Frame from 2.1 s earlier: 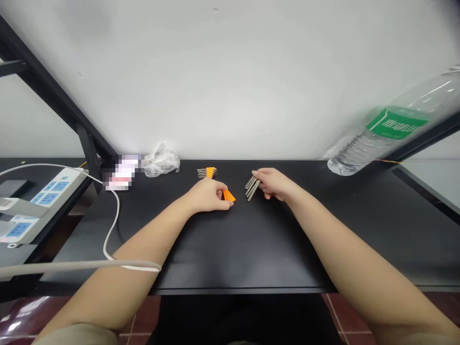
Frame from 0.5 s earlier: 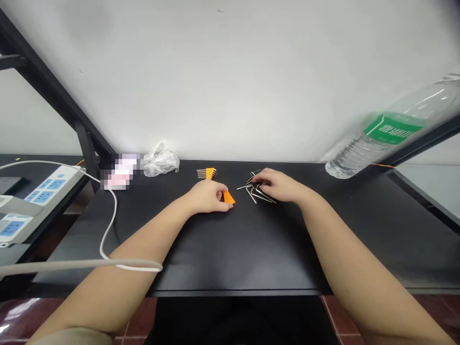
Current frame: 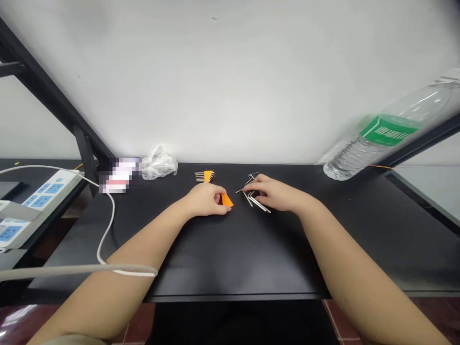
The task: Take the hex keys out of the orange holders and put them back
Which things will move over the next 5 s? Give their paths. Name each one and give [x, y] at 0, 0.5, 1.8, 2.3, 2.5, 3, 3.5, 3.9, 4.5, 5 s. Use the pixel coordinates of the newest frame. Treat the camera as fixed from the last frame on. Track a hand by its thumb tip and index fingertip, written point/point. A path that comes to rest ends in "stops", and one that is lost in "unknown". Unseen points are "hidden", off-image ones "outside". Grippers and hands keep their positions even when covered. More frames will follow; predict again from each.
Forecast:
bunch of silver hex keys: [253, 197] [250, 196] [247, 194] [243, 200] [239, 197] stops
right hand: [260, 198]/[244, 193] [257, 198]/[246, 194] [254, 202]/[245, 205] [253, 197]/[251, 197] [251, 198]/[244, 189] [247, 199]/[236, 191] [245, 199]/[239, 191] [247, 198]/[241, 189] [249, 198]/[241, 193] [257, 184]/[253, 186]

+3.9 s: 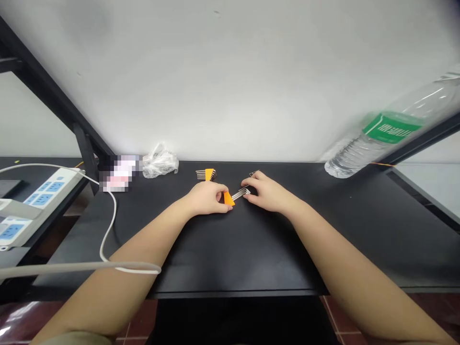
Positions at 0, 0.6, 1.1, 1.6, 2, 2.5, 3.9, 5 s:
right hand: [248, 196]/[243, 186] [251, 196]/[243, 191] [258, 182]/[254, 183] [262, 184]/[256, 187] [256, 185]/[244, 186] [260, 181]/[254, 180] [256, 188]/[246, 190] [261, 177]/[256, 178]

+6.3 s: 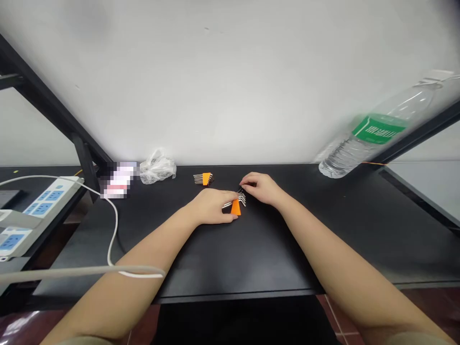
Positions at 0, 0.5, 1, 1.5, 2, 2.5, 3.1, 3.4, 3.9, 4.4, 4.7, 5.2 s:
orange hex key holder: [236, 208] [236, 208] [236, 207] [234, 200] [223, 191] [219, 195] [220, 192] [220, 193] [221, 195] stops
bunch of silver hex keys: [239, 199] [239, 198] [240, 199] [241, 198] [237, 192] stops
left hand: [236, 217]/[234, 209] [237, 217]/[237, 208] [237, 215]/[242, 200] [235, 209]/[236, 194] [225, 200]/[225, 192] [220, 203]/[218, 196] [220, 201]/[220, 189] [220, 201]/[220, 192] [222, 203]/[222, 195] [224, 207]/[223, 199] [225, 203]/[224, 196] [223, 205]/[219, 200]
right hand: [245, 187]/[240, 187] [246, 190]/[240, 187] [245, 190]/[241, 189] [246, 192]/[240, 193] [243, 195]/[241, 192] [247, 197]/[244, 196] [247, 194]/[244, 197] [248, 194]/[244, 198] [248, 194]/[241, 198] [243, 196]/[238, 199] [232, 196]/[234, 197] [249, 198]/[248, 201]

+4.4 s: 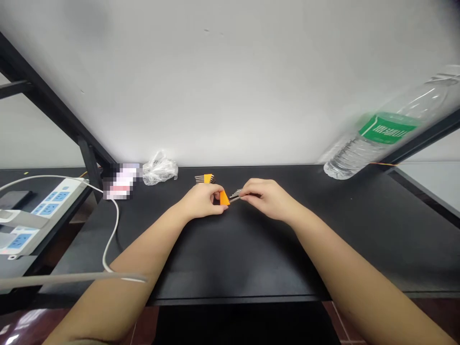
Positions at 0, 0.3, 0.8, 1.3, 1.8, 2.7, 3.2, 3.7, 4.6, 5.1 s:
large silver hex key: hidden hidden [240, 198] [235, 197] [230, 201] [227, 199] stops
medium silver hex key: hidden hidden hidden hidden hidden [239, 195] [235, 197] [230, 197] [228, 196] [227, 195]
right hand: [244, 198]/[239, 201] [233, 197]/[235, 198] [251, 200]/[250, 202] [248, 197]/[243, 200] [235, 201]/[234, 197] [250, 201]/[249, 202] [246, 198]/[241, 202] [235, 196]/[235, 198] [245, 189]/[242, 190] [255, 199]/[255, 200]

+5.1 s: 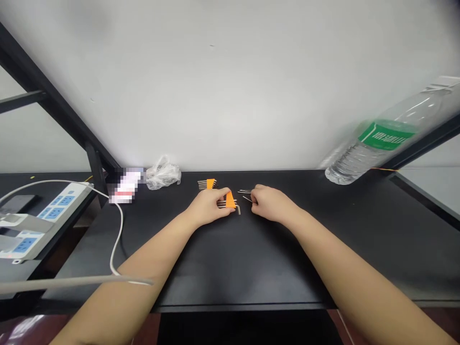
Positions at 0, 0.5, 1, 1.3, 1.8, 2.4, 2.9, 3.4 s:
thin silver hex key: [247, 199] [238, 198] [239, 200] [241, 200] [239, 199] [232, 197] stops
left hand: [232, 210]/[229, 203] [232, 210]/[230, 204] [233, 211]/[231, 204] [236, 213]/[236, 200] [240, 214]/[241, 196] [236, 211]/[236, 195] [234, 211]/[232, 199] [234, 211]/[231, 200]
right hand: [257, 204]/[258, 205] [250, 200]/[244, 203] [252, 200]/[243, 203] [253, 199]/[245, 202] [243, 202]/[244, 200] [250, 192]/[248, 192] [254, 195]/[249, 194] [255, 199]/[253, 202]

